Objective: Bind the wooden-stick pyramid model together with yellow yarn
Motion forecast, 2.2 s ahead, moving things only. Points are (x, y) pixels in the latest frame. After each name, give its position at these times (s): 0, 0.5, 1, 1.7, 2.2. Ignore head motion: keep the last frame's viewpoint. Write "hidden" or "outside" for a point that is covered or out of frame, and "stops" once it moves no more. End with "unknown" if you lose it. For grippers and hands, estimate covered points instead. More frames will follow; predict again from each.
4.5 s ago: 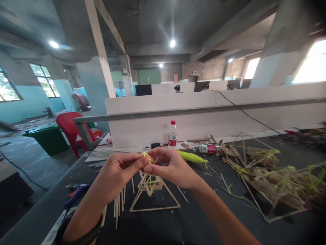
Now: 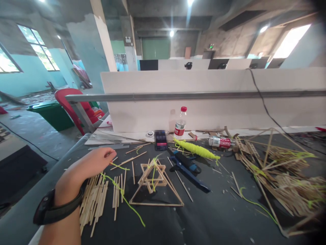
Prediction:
yellow yarn strand: hidden (122, 189) (122, 184) (119, 176) (117, 177)

